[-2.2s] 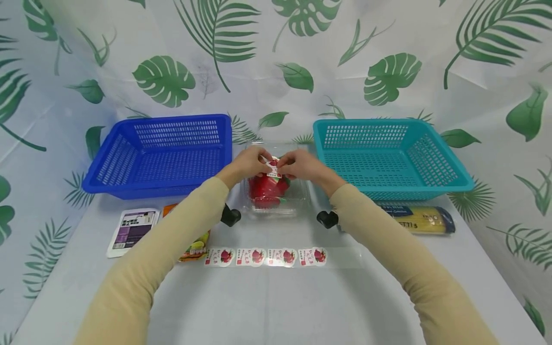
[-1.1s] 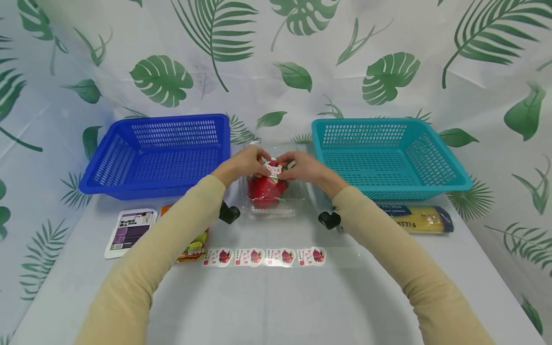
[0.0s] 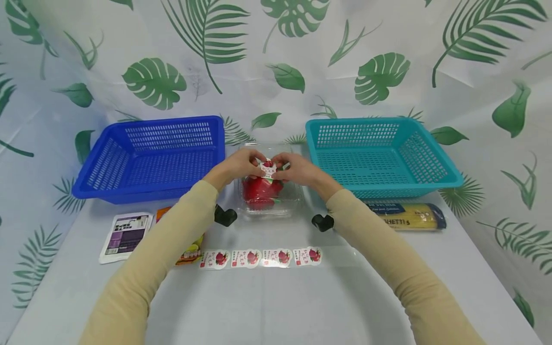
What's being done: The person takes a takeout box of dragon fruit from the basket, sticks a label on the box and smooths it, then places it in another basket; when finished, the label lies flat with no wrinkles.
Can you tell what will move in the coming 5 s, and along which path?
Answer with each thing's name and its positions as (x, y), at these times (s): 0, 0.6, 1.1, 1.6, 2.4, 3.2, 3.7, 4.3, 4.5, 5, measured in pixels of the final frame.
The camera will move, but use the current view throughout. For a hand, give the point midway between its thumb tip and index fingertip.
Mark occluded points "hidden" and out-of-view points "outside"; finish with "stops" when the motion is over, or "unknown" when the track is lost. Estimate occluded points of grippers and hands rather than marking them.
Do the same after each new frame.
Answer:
left hand: (275, 167) (275, 168) (275, 169) (275, 167) (273, 166) (261, 186) (257, 177) stops
right hand: (280, 169) (281, 169) (282, 169) (285, 165) (293, 167) (299, 176) (298, 174) (297, 172) (296, 172) (299, 168)

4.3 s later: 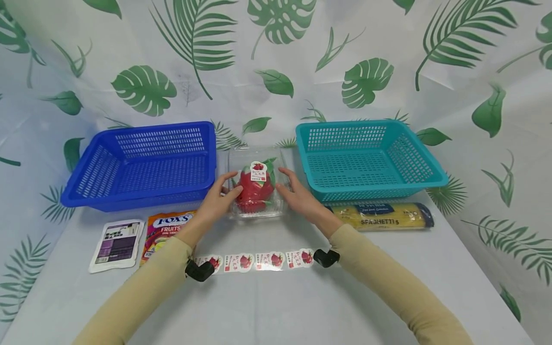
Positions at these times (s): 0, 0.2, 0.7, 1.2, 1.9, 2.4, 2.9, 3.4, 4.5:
clear plastic box of dragon fruit: (256, 184) (256, 184) (256, 183) (259, 172) (265, 159) (276, 152) (309, 125) (327, 113) (355, 131)
white dragon fruit label sticker: (258, 172) (259, 171) (259, 168) (263, 160) (270, 147) (280, 140) (318, 114) (336, 101) (358, 119)
left hand: (250, 179) (250, 180) (250, 179) (251, 170) (257, 157) (265, 151) (269, 157) (314, 167) (324, 167)
right hand: (287, 175) (287, 175) (289, 171) (293, 165) (303, 151) (315, 144) (353, 121) (371, 110) (393, 121)

